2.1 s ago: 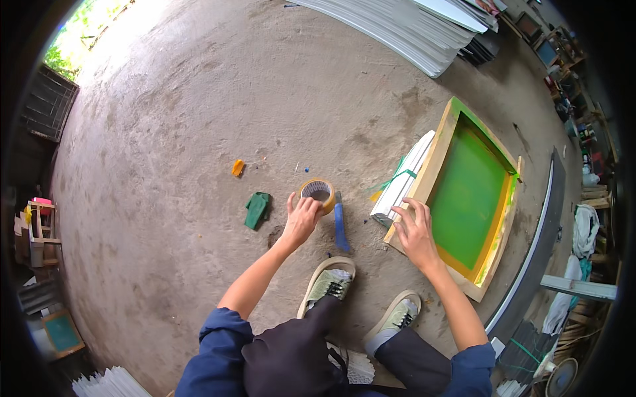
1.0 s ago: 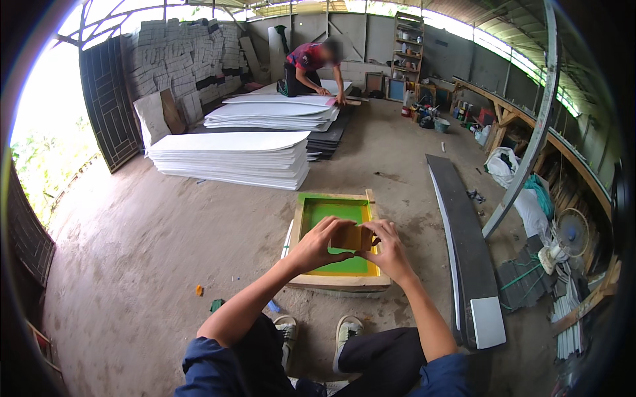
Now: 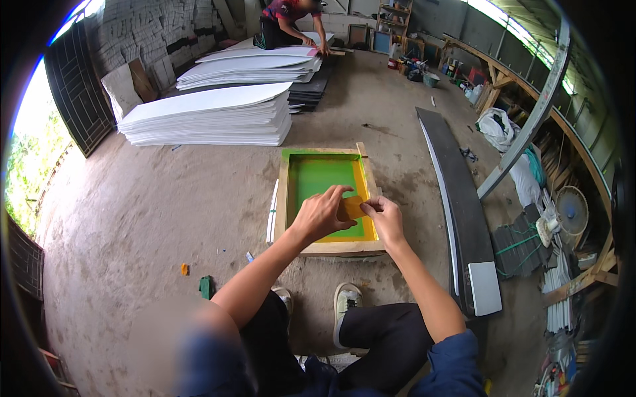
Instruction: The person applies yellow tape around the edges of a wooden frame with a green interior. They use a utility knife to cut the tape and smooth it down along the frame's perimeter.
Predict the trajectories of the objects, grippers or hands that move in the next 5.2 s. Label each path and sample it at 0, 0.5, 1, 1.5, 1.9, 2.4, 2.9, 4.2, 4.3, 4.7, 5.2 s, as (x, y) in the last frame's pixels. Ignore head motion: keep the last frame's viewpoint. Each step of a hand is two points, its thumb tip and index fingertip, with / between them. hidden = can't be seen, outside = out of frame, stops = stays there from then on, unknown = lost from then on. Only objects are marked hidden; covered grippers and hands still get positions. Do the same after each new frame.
yellow tape roll: (349, 208) (289, 215) (244, 233) (253, 241) (254, 241) (254, 232) (256, 234) (258, 248) stops
blue utility knife: (250, 258) (250, 258) (250, 258) (250, 258) (250, 258) (250, 258) (250, 258) (250, 258) (250, 258) (250, 258) (260, 275)
strip of yellow tape: hidden (355, 214) (320, 233) (320, 248) (319, 248) (322, 240) (322, 243) (333, 250) (333, 250) (331, 252) (328, 253)
left hand: (354, 222)/(349, 189) (295, 226)/(289, 206) (254, 222)/(243, 225) (266, 235)/(252, 235) (264, 234)/(251, 234) (262, 217)/(251, 225) (269, 221)/(255, 228) (266, 241)/(255, 246) (262, 240)/(254, 246) (262, 243)/(257, 244) (261, 246)/(257, 247)
right hand: (363, 206)/(365, 206) (413, 215)/(415, 215) (380, 230)/(382, 232) (377, 245)/(382, 248) (377, 245)/(383, 247) (378, 245)/(388, 244) (295, 274)/(293, 254) (297, 260)/(289, 247) (299, 260)/(290, 248) (271, 289)/(271, 282) (273, 287)/(270, 276)

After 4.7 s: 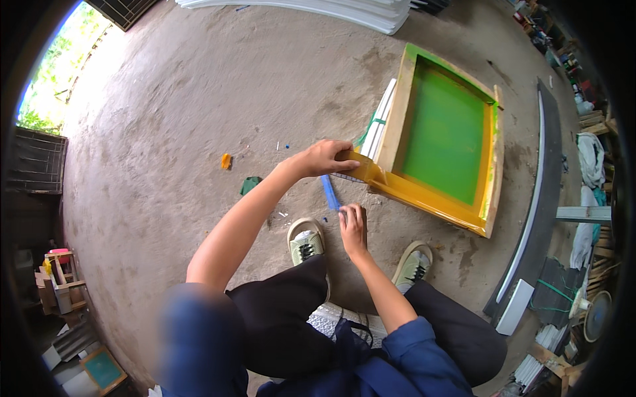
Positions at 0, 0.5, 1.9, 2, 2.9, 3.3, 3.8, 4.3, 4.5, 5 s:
yellow tape roll: (348, 166) (344, 168) (356, 166) (356, 166) (354, 165) (353, 163) (303, 130) (297, 167) (300, 173) (304, 180)
blue utility knife: (330, 195) (331, 195) (390, 197) (389, 197) (382, 217) (415, 185) (400, 160) (330, 180) (325, 182) (335, 184)
left hand: (359, 166)/(347, 160) (357, 170)/(345, 165) (367, 162)/(349, 158) (367, 162)/(348, 159) (366, 159)/(346, 157) (364, 157)/(344, 157) (304, 107)/(303, 117) (306, 184)/(302, 177) (312, 186)/(308, 181) (361, 159)/(362, 150)
right hand: (339, 216)/(343, 208) (338, 208)/(339, 193) (382, 207)/(390, 207) (382, 207)/(391, 207) (371, 229)/(378, 231) (401, 188)/(419, 188) (391, 179)/(410, 172) (326, 189)/(336, 179) (327, 199)/(330, 184) (501, 193)/(499, 184)

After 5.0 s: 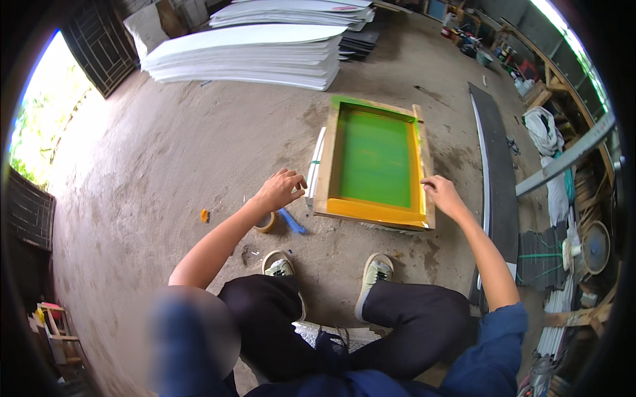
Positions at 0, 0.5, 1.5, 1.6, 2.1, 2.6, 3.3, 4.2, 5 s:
strip of yellow tape: (376, 213) (374, 215) (375, 216) (375, 216) (398, 182) (443, 143) (411, 160) (375, 214) (375, 216)
left hand: (302, 193)/(303, 186) (324, 200)/(326, 195) (331, 206)/(327, 201) (331, 206)/(328, 202) (337, 166)/(334, 160) (355, 116)/(350, 101) (338, 137)/(331, 132) (326, 198)/(323, 195) (329, 204)/(327, 201)
right hand: (426, 188)/(424, 182) (420, 220)/(420, 214) (421, 219)/(423, 216) (422, 220)/(424, 217) (456, 189)/(458, 187) (507, 159)/(510, 157) (476, 170)/(477, 167) (426, 213)/(427, 214) (426, 219)/(423, 221)

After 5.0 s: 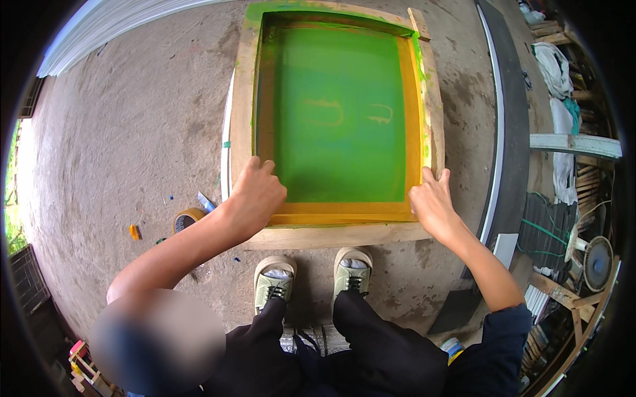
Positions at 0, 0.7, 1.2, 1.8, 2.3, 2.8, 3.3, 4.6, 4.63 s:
strip of yellow tape: (343, 211) (340, 213) (342, 214) (356, 201) (331, 212) (347, 214) (348, 214) (338, 231) (338, 231)
left hand: (263, 206)/(259, 203) (264, 204)/(262, 204) (264, 210)/(263, 205) (292, 182)/(280, 157) (319, 210)/(307, 171) (278, 225)/(301, 180) (267, 217)/(283, 179) (293, 237)/(302, 198) (299, 236)/(311, 196)
right hand: (424, 205)/(420, 207) (420, 210)/(420, 210) (420, 211)/(421, 212) (423, 191)/(418, 187) (337, 185)/(337, 178) (386, 203)/(395, 186) (405, 218)/(409, 184) (361, 236)/(368, 199) (356, 235)/(361, 199)

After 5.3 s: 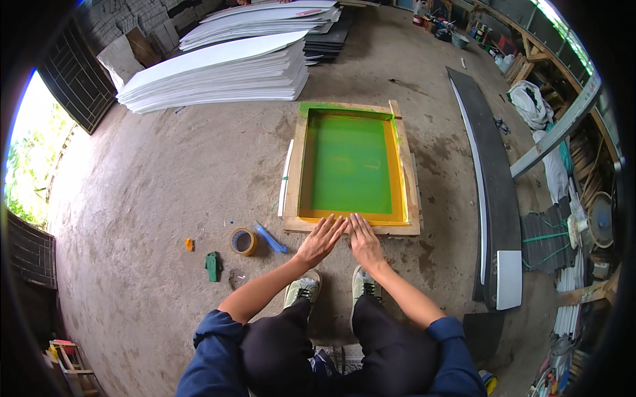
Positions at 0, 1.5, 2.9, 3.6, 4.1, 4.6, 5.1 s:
wooden frame with green screen: (352, 167) (352, 167) (352, 167) (351, 167) (371, 99) (363, 28) (347, 118)
left hand: (333, 241)/(346, 221) (296, 243)/(293, 218) (298, 222)/(284, 209) (302, 213)/(285, 199) (320, 167)/(294, 154) (373, 127)/(332, 126) (292, 195)/(296, 169)
right hand: (354, 236)/(351, 219) (303, 241)/(309, 215) (313, 225)/(316, 223) (367, 235)/(357, 221) (418, 182)/(415, 159) (399, 118)/(427, 124) (428, 178)/(444, 160)

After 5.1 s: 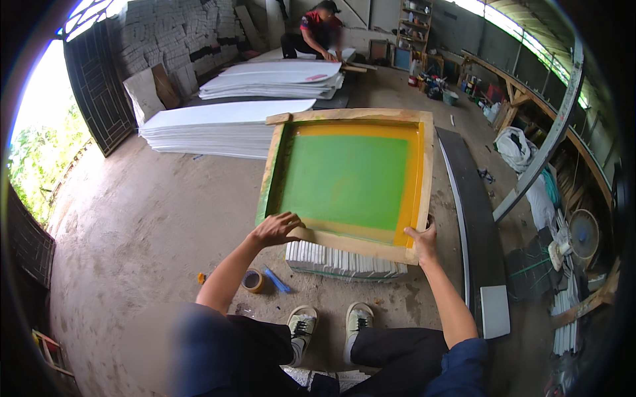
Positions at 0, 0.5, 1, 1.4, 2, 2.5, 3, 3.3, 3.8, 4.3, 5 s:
yellow tape roll: (254, 281) (254, 281) (254, 281) (254, 281) (254, 281) (251, 279) (274, 236) (326, 219) (381, 246) (369, 252) (357, 259)
wooden frame with green screen: (345, 184) (345, 221) (347, 233) (343, 229) stops
left hand: (300, 241)/(304, 222) (303, 270)/(312, 256) (312, 274)/(322, 262) (307, 276)/(317, 262) (252, 287)/(249, 279) (254, 286)/(254, 283) (253, 224)/(266, 224) (324, 241)/(321, 198) (371, 263)/(378, 231) (368, 245)/(368, 239) (370, 257)/(354, 232)
right hand: (405, 228)/(419, 214) (402, 252)/(409, 240) (403, 258)/(412, 248) (413, 285)/(416, 272) (344, 272)/(338, 258) (299, 282)/(293, 260) (288, 254)/(290, 222) (345, 239)/(347, 204) (391, 258)/(393, 232) (382, 261)/(384, 230) (384, 240)/(388, 240)

